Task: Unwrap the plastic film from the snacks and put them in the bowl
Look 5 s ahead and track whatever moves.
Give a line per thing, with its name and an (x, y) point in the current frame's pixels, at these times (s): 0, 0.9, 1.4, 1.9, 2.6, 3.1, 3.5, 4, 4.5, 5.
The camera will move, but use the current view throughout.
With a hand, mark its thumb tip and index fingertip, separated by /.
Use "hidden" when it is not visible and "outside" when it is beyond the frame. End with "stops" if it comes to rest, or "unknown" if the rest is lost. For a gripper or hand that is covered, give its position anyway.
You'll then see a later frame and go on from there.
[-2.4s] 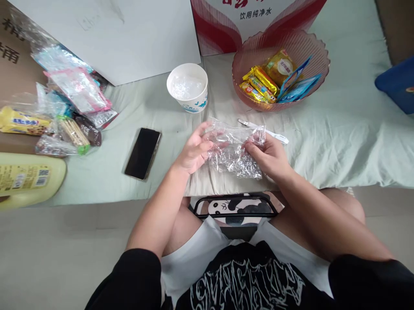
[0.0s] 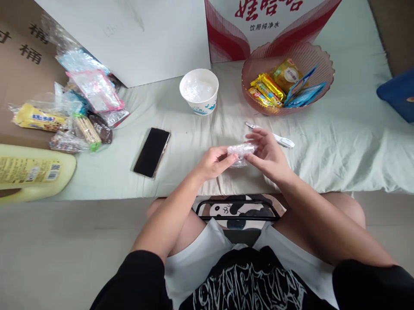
pink snack packets: (97, 90) (97, 90) (98, 95) (102, 83) (244, 138) (217, 126) (222, 131) (226, 131) (212, 126) (234, 148)
clear plastic film: (96, 89) (96, 89) (98, 94) (100, 86) (244, 140) (218, 126) (225, 132) (228, 132) (213, 127) (234, 148)
white utility knife: (273, 136) (273, 136) (273, 136) (273, 136) (273, 136) (267, 133) (244, 142) (242, 138) (262, 132) (274, 128)
left hand: (240, 155)/(239, 160) (188, 131)/(191, 135) (201, 149)/(201, 150) (202, 150)/(205, 150) (241, 150)/(230, 129) (219, 134)/(206, 131) (225, 139)/(209, 122) (230, 139)/(215, 126) (211, 132)/(193, 118) (226, 152)/(222, 131)

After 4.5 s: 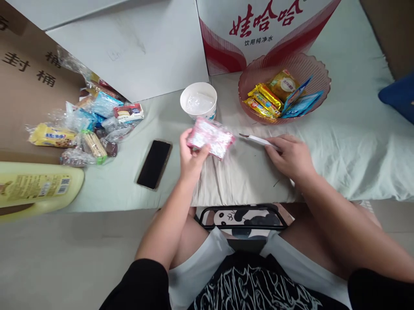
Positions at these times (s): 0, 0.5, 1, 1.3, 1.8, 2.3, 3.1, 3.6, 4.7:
pink snack packets: (211, 138) (234, 159) (238, 159) (239, 160) (238, 160) (238, 160) (237, 164) (288, 71) (256, 101)
clear plastic film: (213, 139) (235, 159) (245, 159) (240, 160) (242, 152) (243, 185) (244, 173) (227, 167) (228, 169)
white utility knife: (262, 141) (273, 138) stops
left hand: (211, 145)/(192, 131) (227, 162)/(221, 142) (203, 155)/(203, 140) (197, 137)/(198, 138) (213, 157)/(210, 143) (211, 183)/(209, 190) (215, 150)/(219, 146) (216, 150)/(221, 146) (203, 147)/(191, 137)
right hand: (267, 145)/(262, 143) (251, 165)/(241, 145) (289, 148)/(278, 141) (273, 140)/(273, 138) (258, 157)/(258, 150) (265, 199)/(263, 204) (242, 173)/(242, 154) (291, 98)/(298, 72) (273, 146)/(270, 146)

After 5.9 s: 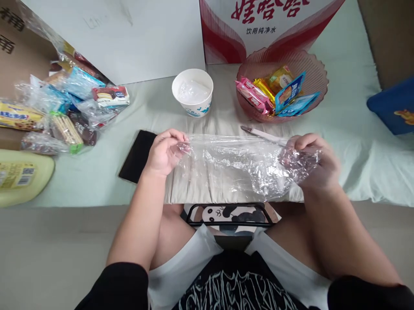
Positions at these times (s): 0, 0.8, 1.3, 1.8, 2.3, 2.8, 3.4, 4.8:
clear plastic film: (246, 164) (240, 191) (230, 172) (229, 165) (230, 160) (233, 163) (234, 153) hidden
left hand: (178, 136)/(177, 141) (197, 142)/(203, 121) (225, 167)/(228, 154) (213, 152)/(214, 152) (219, 155)/(215, 141) (214, 153)/(215, 150) (225, 157)/(220, 146) (190, 154)/(194, 156)
right hand: (300, 144)/(297, 150) (229, 187)/(231, 185) (237, 159)/(235, 161) (249, 149)/(247, 133) (238, 157)/(238, 146) (247, 155)/(247, 156) (243, 154)/(248, 155) (136, 92)/(134, 85)

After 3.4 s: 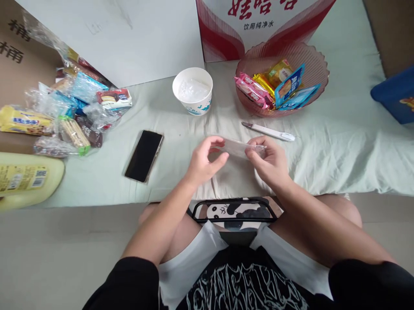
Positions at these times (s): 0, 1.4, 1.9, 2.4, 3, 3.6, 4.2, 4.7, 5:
blue and red-white snack packets: (115, 99) (115, 99) (127, 103) (232, 141) (220, 139) (209, 135) (223, 139) (224, 142) (220, 143)
clear plastic film: (113, 102) (113, 102) (122, 109) (233, 133) (222, 142) (211, 137) (223, 143) (232, 144) (228, 148)
white utility knife: (269, 132) (269, 132) (269, 132) (269, 132) (269, 132) (255, 141) (239, 141) (277, 139) (277, 139)
left hand: (227, 153)/(221, 142) (192, 151)/(197, 153) (205, 154)/(209, 161) (219, 155)/(227, 147) (223, 142)/(217, 136) (210, 137)/(202, 132) (219, 140)/(214, 135) (218, 148)/(211, 128) (216, 149)/(212, 139)
right hand: (244, 149)/(249, 150) (138, 94)/(136, 87) (137, 116)/(118, 94) unknown

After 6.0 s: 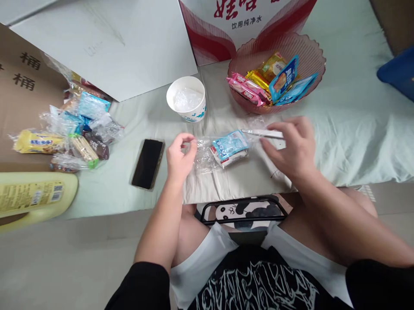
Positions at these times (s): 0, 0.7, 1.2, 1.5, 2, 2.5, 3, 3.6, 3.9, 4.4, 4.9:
blue and red-white snack packets: (230, 148) (233, 149) (233, 149) (233, 150) (236, 147) (303, 84) (283, 82) (283, 77) stops
clear plastic film: (226, 151) (226, 145) (226, 164) (228, 168) (229, 161) (236, 158) (218, 138) (218, 146) (225, 150) (231, 148) (227, 159)
left hand: (195, 141)/(194, 141) (213, 158)/(209, 157) (212, 193)/(210, 197) (213, 162)/(215, 159) (211, 152)/(211, 143) (212, 154)/(214, 147) (213, 155)/(214, 148) (213, 161)/(209, 147) (204, 160)/(202, 146) (199, 165)/(205, 169) (189, 154)/(187, 157)
right hand: (262, 138)/(262, 131) (251, 143)/(241, 130) (257, 176)/(256, 181) (239, 160)/(235, 151) (239, 154)/(230, 138) (307, 97)/(295, 76) (291, 85)/(277, 71) (232, 146)/(234, 152) (253, 160)/(258, 163) (256, 169)/(257, 170) (264, 147)/(269, 135)

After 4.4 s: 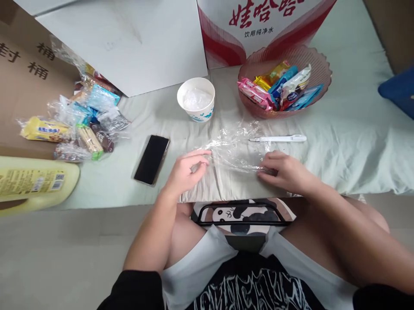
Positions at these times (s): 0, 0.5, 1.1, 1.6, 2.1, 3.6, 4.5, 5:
clear plastic film: (236, 149) (232, 160) (230, 168) (227, 192) (235, 158) (231, 163) (238, 158) (242, 120)
left hand: (204, 164)/(209, 168) (195, 152)/(192, 155) (202, 164)/(200, 154) (206, 177)/(215, 163) (226, 158)/(224, 154) (218, 157)/(217, 156) (238, 164)/(235, 156) (215, 148)/(217, 149)
right hand: (260, 171)/(261, 173) (269, 150)/(274, 139) (265, 158)/(260, 140) (237, 182)/(240, 184) (241, 155)/(240, 158) (245, 159)/(248, 155) (236, 163)/(239, 162) (231, 128)/(240, 131)

